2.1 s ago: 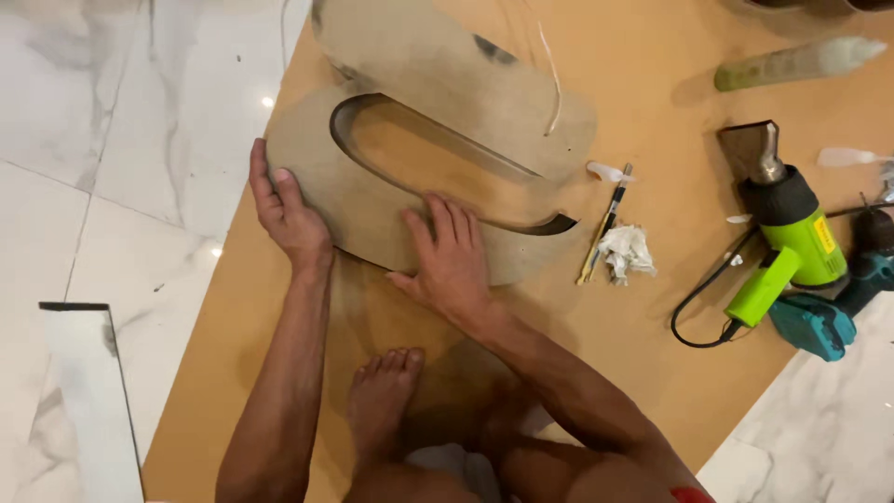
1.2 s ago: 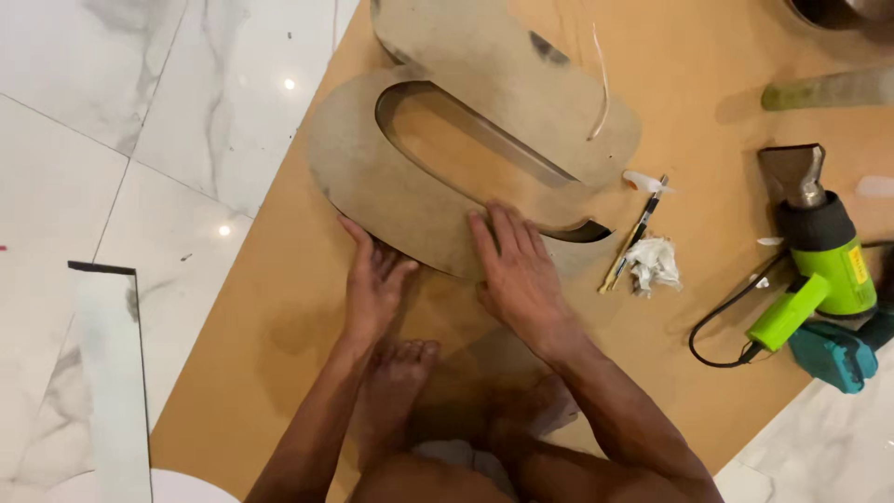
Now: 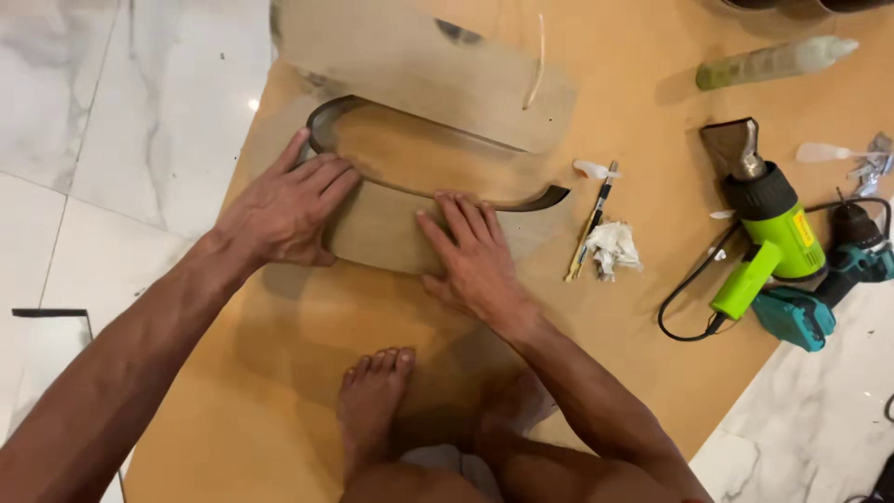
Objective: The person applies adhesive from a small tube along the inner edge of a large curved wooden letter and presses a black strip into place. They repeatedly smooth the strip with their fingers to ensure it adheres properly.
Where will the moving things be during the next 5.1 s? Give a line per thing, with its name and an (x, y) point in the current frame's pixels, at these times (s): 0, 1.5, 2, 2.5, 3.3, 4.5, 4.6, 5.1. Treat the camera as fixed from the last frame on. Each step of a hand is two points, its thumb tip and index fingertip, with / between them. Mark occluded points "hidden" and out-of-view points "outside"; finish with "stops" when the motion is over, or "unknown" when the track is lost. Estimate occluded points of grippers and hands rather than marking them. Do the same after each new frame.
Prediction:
large curved wooden letter with black edging: (391, 226) (407, 231) (411, 232) (401, 230) (412, 228) (405, 244) (408, 244) (365, 223)
left hand: (327, 259)/(357, 174) (330, 267)/(356, 194) (325, 272)/(353, 197) (330, 274)/(352, 196) (376, 279)/(407, 196) (353, 287)/(399, 209) (353, 289)/(399, 208) (412, 297)/(443, 224)
right hand: (430, 282)/(420, 214) (567, 193)/(571, 181) (558, 188)/(572, 174) (542, 176)/(568, 168) (540, 184)/(567, 172) (513, 277)/(508, 229) (510, 279)/(508, 235) (497, 284)/(498, 239)

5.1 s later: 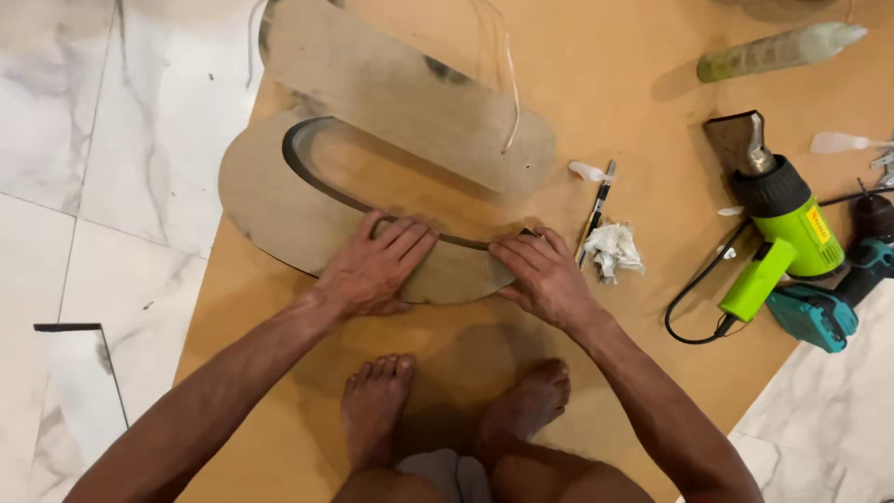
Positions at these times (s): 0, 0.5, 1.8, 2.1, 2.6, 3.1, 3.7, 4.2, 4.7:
large curved wooden letter with black edging: (356, 235) (348, 235) (382, 253) (383, 264) (405, 263) (405, 262) (401, 265) (388, 267) (386, 268)
left hand: (406, 306)/(432, 234) (407, 308)/(433, 238) (287, 267)/(333, 194) (314, 299)/(337, 224) (384, 318)/(389, 235) (383, 312)/(389, 235) (372, 309)/(386, 235) (349, 310)/(372, 233) (346, 313)/(372, 231)
right hand: (491, 292)/(490, 247) (485, 296)/(485, 248) (444, 304)/(456, 238) (428, 313)/(438, 236) (449, 307)/(438, 229) (533, 238)/(542, 227) (557, 215)/(565, 203) (556, 233)/(545, 210) (554, 240)/(537, 218)

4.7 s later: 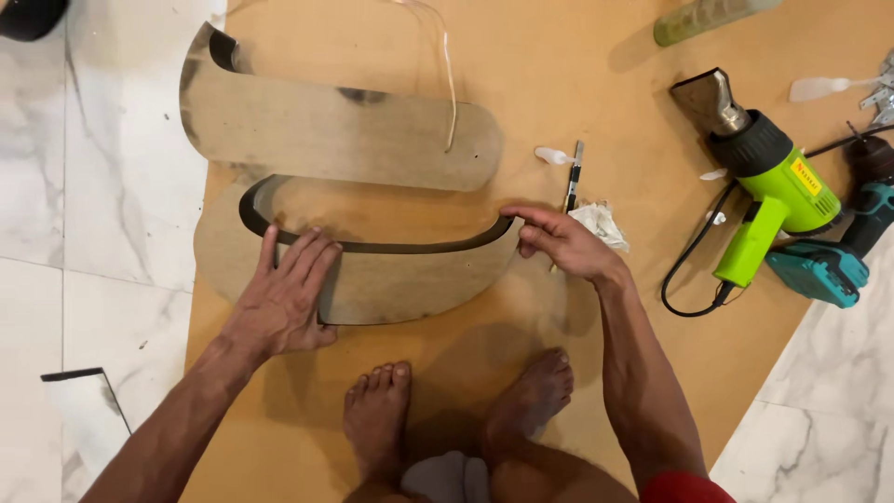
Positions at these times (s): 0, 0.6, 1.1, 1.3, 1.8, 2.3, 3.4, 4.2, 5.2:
large curved wooden letter with black edging: (359, 279) (358, 279) (358, 281) (356, 280) (355, 283) (361, 282) (368, 259) (349, 259) (288, 226)
left hand: (328, 329)/(340, 246) (372, 300)/(327, 222) (202, 242)/(197, 222) (197, 257)/(189, 228) (198, 264)/(183, 235) (218, 270)/(185, 238) (212, 236)/(195, 217) (485, 272)/(487, 227) (439, 295)/(436, 259)
right hand: (523, 230)/(505, 209) (519, 230)/(501, 207) (518, 232)/(510, 211) (518, 230)/(514, 207) (515, 236)/(519, 222) (516, 237)/(528, 218) (519, 236)/(535, 212) (516, 227)/(504, 202) (468, 270)/(459, 256)

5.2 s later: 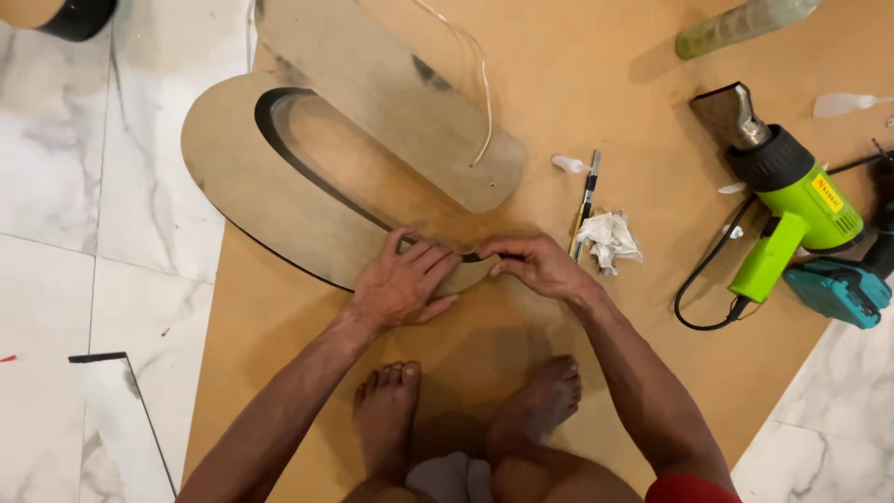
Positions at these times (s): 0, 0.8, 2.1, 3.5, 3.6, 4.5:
left hand: (457, 297)/(455, 262) (332, 250)/(244, 239) (194, 140)/(186, 113) (458, 299)/(429, 254) (455, 296)/(428, 256) (450, 295)/(430, 259)

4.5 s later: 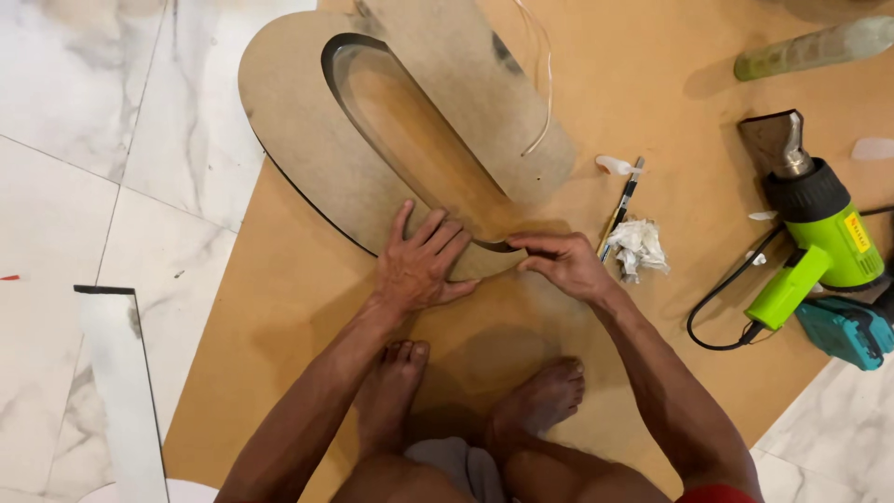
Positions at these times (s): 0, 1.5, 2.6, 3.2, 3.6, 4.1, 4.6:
large curved wooden letter with black edging: (353, 182) (351, 179) (350, 181) (349, 180) (353, 180) (362, 189) (386, 193)
left hand: (481, 276)/(467, 237) (499, 272)/(497, 249) (501, 270)/(497, 247) (501, 271)/(497, 248) (469, 261)/(456, 221) (344, 189)/(278, 178) (401, 236)/(340, 221)
right hand: (516, 267)/(512, 244) (516, 263)/(511, 248) (517, 266)/(508, 237) (517, 265)/(509, 248) (517, 265)/(510, 250) (511, 269)/(503, 247) (447, 279)/(469, 200)

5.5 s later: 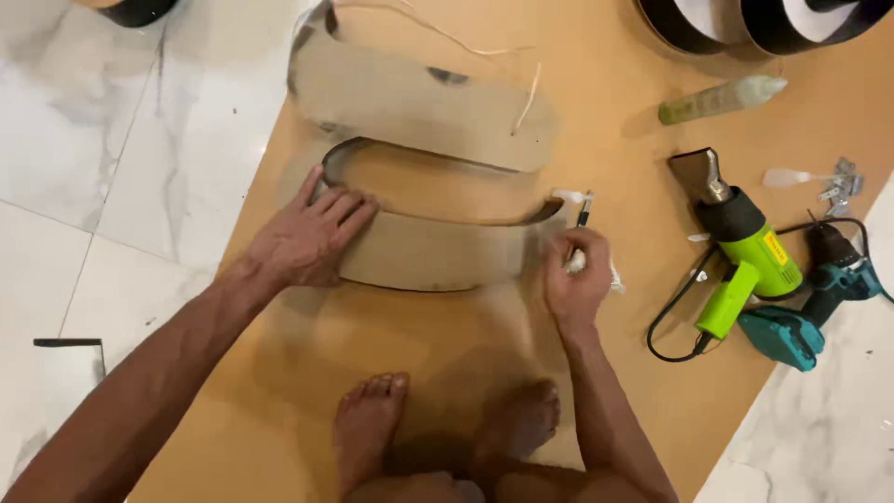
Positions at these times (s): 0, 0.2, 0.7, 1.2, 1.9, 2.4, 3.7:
large curved wooden letter with black edging: (408, 246) (405, 259) (416, 263) (433, 253) (456, 221) (462, 186) (460, 183)
small white glue tube: (568, 196) (582, 187) (579, 190) (573, 214) (527, 244) (509, 243) (485, 253)
left hand: (334, 283)/(372, 207) (354, 312)/(370, 227) (387, 326)/(371, 244) (419, 313)/(389, 244) (449, 300)/(426, 230) (460, 260)/(445, 200) (452, 265)/(462, 226)
right hand: (547, 237)/(564, 233) (559, 206)/(613, 181) (579, 168)/(607, 174) (587, 195)/(587, 187) (507, 235)/(518, 226) (485, 235)/(496, 221) (470, 250)/(467, 242)

